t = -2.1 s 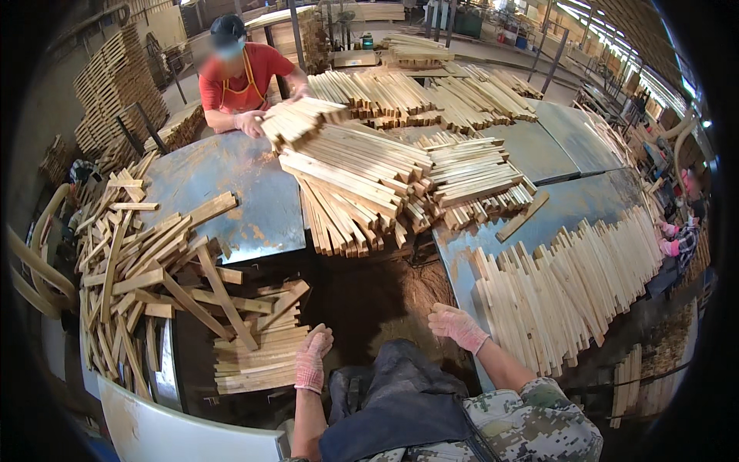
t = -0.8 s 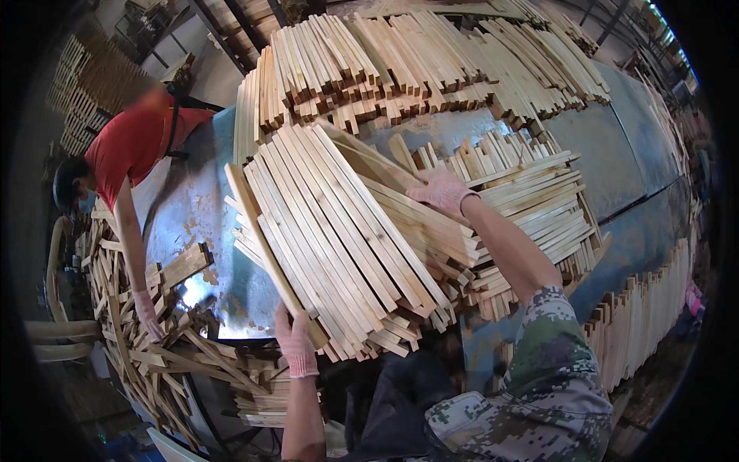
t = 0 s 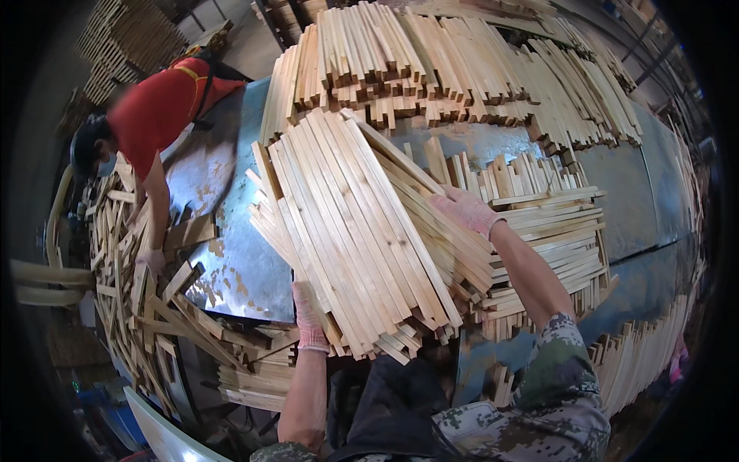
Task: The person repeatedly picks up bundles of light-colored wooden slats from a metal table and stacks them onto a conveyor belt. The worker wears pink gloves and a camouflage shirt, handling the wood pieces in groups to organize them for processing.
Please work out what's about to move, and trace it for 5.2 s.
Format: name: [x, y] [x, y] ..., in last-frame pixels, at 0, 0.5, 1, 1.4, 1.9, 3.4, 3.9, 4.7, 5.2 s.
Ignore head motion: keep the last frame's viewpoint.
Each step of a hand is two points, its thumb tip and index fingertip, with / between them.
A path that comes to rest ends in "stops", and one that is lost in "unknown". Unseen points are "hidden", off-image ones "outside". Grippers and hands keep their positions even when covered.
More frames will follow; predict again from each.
thick bundle of light wooden slats: [352, 234] [350, 239] [356, 236] [354, 252] [351, 269] outside outside outside outside
left hand: [294, 283]/[313, 272] [295, 275]/[304, 264] [299, 276]/[298, 256] [294, 292]/[294, 261] [288, 326]/[280, 289] outside outside outside outside
right hand: [433, 197]/[437, 192] [433, 232]/[432, 207] [434, 241]/[432, 225] [439, 253]/[433, 238] [436, 275]/[433, 258] outside outside outside outside

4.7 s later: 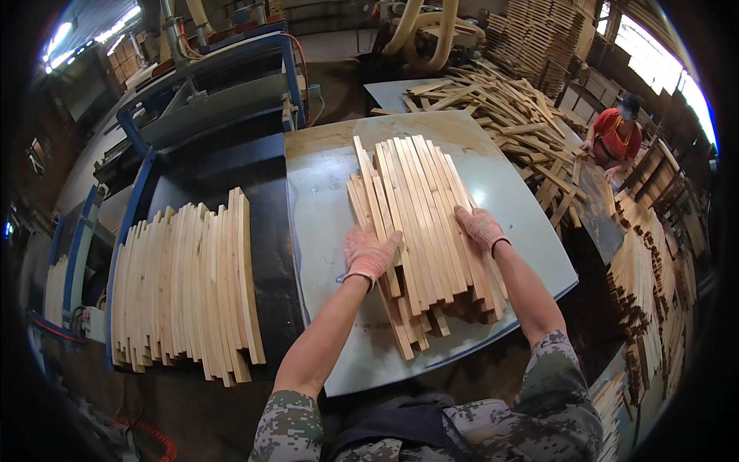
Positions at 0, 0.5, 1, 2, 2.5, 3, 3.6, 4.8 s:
layer of light wooden slats: hidden hidden [325, 269] [317, 268] [294, 276] [295, 276] [243, 158] [243, 158]
left hand: [400, 235]/[367, 225] [389, 249]/[359, 225] [282, 294]/[264, 272] [297, 308]/[287, 276] [293, 309]/[283, 279] [283, 311]/[273, 283] [113, 330]/[91, 327] [220, 405]/[239, 394]
right hand: [459, 211]/[472, 219] [433, 219]/[447, 228] [332, 266]/[351, 279] [299, 271]/[317, 232] [323, 273]/[337, 242] [299, 281]/[303, 258] [343, 277]/[343, 242] [312, 320]/[320, 289]

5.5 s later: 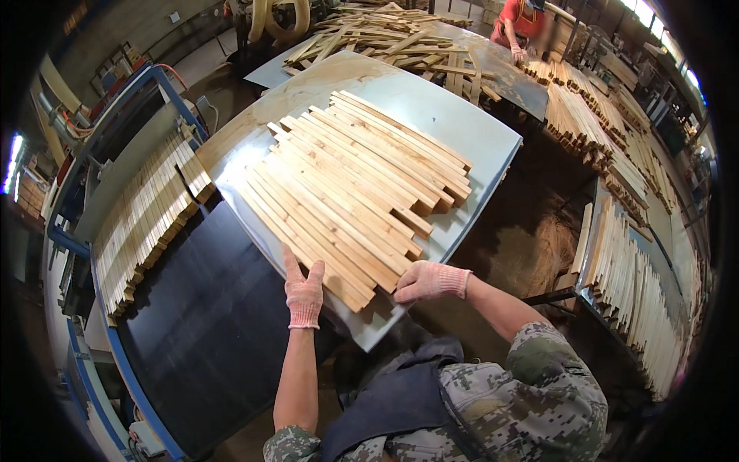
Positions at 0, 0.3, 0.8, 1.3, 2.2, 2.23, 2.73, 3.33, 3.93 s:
thick bundle of light wooden slats: [352, 191] [352, 191] [352, 191] [352, 191] [331, 185] [330, 186] [327, 182] [213, 303] [165, 346]
left hand: [318, 263]/[285, 245] [290, 251]/[268, 239] [278, 247]/[261, 237] [280, 245]/[265, 235] [302, 246]/[272, 237] [303, 247]/[272, 238] [305, 234]/[269, 231] [189, 340]/[169, 341] [160, 369]/[146, 374]
right hand: [398, 297]/[399, 296] [374, 290]/[372, 290] [376, 283]/[364, 281] [373, 273]/[364, 276] [397, 124]/[404, 115] [397, 121]/[406, 115] [393, 133]/[412, 138] [264, 255]/[280, 253] [185, 313]/[199, 310]

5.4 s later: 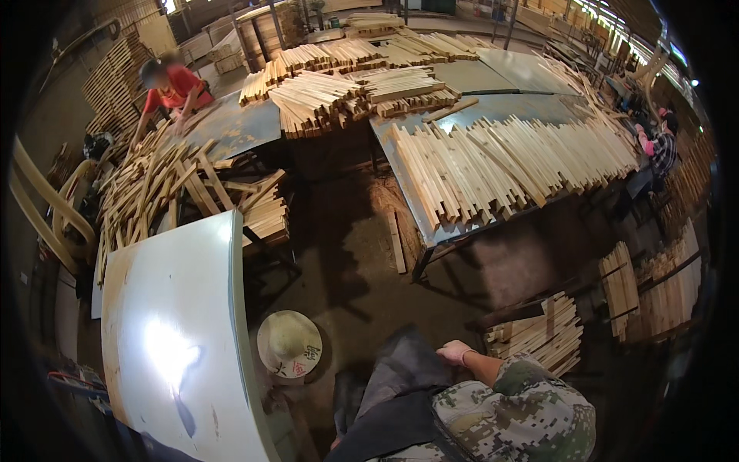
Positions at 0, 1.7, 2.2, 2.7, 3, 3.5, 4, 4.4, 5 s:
wide bundle of knotty wooden slats: [450, 173] [450, 173] [450, 173] [454, 174] [442, 178] [438, 180] [423, 194] [399, 187] [301, 275]
left hand: [341, 417]/[342, 420] [392, 229]/[391, 237] [399, 193]/[397, 207] [396, 181]/[400, 194] [385, 177]/[392, 188] [394, 177]/[392, 190] [380, 208]/[379, 217] [357, 214]/[356, 219] [293, 370]/[290, 363]
right hand: [437, 352]/[442, 356] [517, 190]/[525, 181] [519, 190]/[530, 183] [514, 205]/[530, 201] [502, 199]/[506, 193] [485, 175]/[485, 181] [471, 189]/[471, 197] [457, 170]/[452, 179] [369, 197]/[351, 199]

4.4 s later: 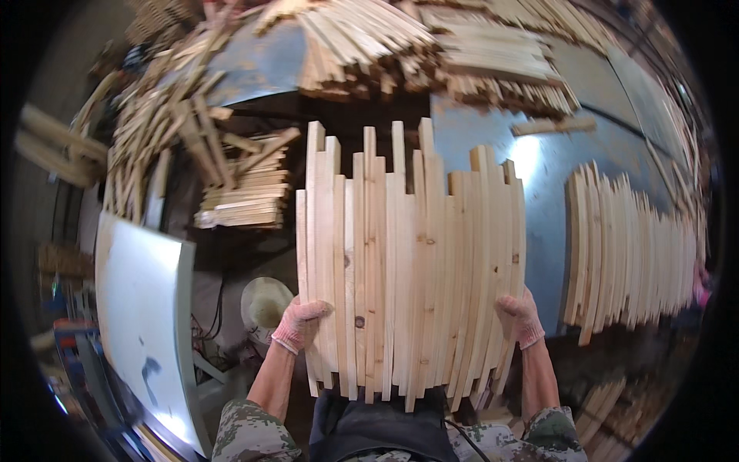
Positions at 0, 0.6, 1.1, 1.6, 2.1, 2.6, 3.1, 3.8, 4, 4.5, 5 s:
wide bundle of knotty wooden slats: [410, 271] [254, 336] [218, 377] [194, 377] [187, 420] [188, 412] [191, 428] [115, 387] stops
left hand: [323, 307]/[331, 292] [208, 452]/[212, 434] [186, 452]/[197, 444] [157, 439]/[163, 446] outside outside outside outside outside outside unknown
right hand: [505, 298]/[497, 278] [294, 393]/[290, 340] [179, 375]/[181, 365] [151, 371]/[153, 365] [149, 424]/[150, 416] [153, 433]/[135, 408] [147, 423]/[128, 397] outside/[174, 457] outside/[158, 461] [183, 444]/[160, 432] [156, 412]/[135, 396]

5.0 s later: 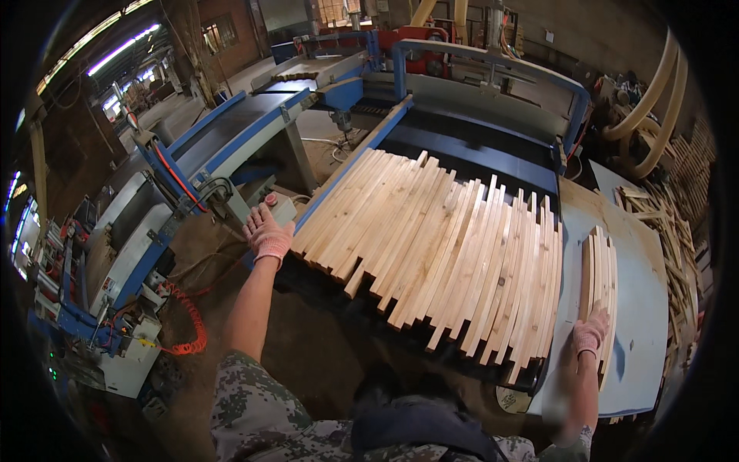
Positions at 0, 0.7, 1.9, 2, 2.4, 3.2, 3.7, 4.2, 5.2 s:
small bundle of wooden slats: [598, 295] [598, 295] [598, 295] [598, 295] [598, 295] [598, 295] [598, 295] [597, 309] [564, 296]
left hand: [291, 223]/[260, 203] [314, 264]/[321, 255] [348, 403]/[346, 403] [349, 401]/[347, 402] [355, 404]/[353, 405] [391, 366]/[394, 371] [477, 361]/[479, 368] [539, 346]/[535, 327] [552, 327]/[544, 293]
right hand: [582, 325]/[601, 301] [583, 323]/[600, 301] [580, 317]/[598, 298] [581, 317]/[598, 299] [580, 316]/[598, 300] [581, 316]/[596, 300] [580, 314]/[597, 298] [608, 306]/[619, 305] [569, 301]/[570, 309]

